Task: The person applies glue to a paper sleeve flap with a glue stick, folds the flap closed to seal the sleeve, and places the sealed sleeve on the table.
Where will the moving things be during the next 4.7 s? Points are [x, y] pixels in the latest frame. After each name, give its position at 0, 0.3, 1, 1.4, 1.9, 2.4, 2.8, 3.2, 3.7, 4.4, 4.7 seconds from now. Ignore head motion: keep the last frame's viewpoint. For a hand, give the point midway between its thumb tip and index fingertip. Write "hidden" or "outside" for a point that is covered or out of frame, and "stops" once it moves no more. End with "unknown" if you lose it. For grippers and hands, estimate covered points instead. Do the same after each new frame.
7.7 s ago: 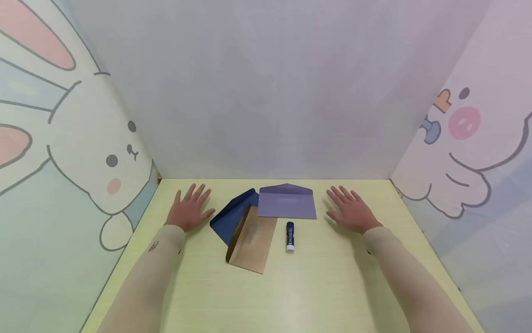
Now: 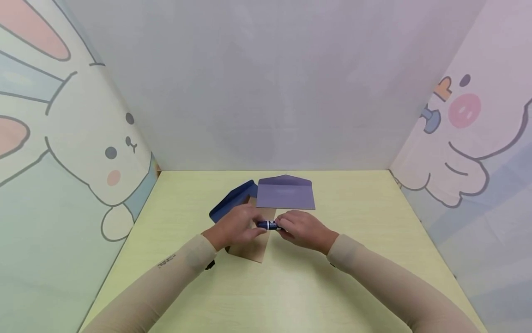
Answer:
navy and white glue stick: [275, 226] [286, 218] [297, 218] [297, 218] [295, 216] [295, 213] [290, 209] [286, 213] [287, 212] [282, 206] [280, 206]
navy glue stick cap: [262, 225] [254, 219] [207, 197] [206, 209] stops
left hand: [265, 232] [256, 226] [206, 198] [204, 209] [203, 214] [203, 213] [203, 213] [203, 213] [205, 203] [276, 224] [280, 225]
right hand: [278, 231] [290, 224] [303, 224] [302, 224] [301, 221] [295, 218] [288, 213] [283, 216] [285, 216] [280, 210] [277, 211]

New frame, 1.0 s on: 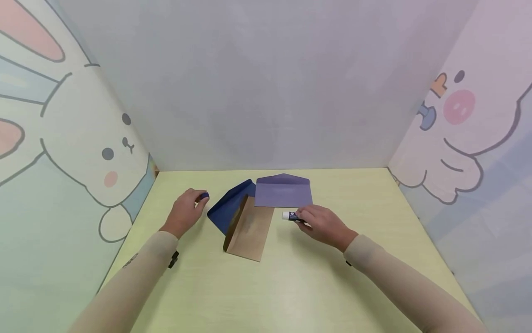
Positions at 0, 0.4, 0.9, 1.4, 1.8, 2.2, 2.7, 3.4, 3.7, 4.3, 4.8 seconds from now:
navy and white glue stick: [294, 216] [294, 217] [293, 214] [292, 211] [287, 208] [283, 212] [284, 210] [280, 205] stops
navy glue stick cap: [204, 196] [204, 209] stops
left hand: [204, 198] [202, 208] [201, 213] [201, 213] [201, 213] [201, 213] [203, 203] [274, 223] [277, 224] stops
right hand: [300, 222] [300, 222] [298, 219] [292, 216] [285, 212] [280, 215] [282, 215] [277, 209] stops

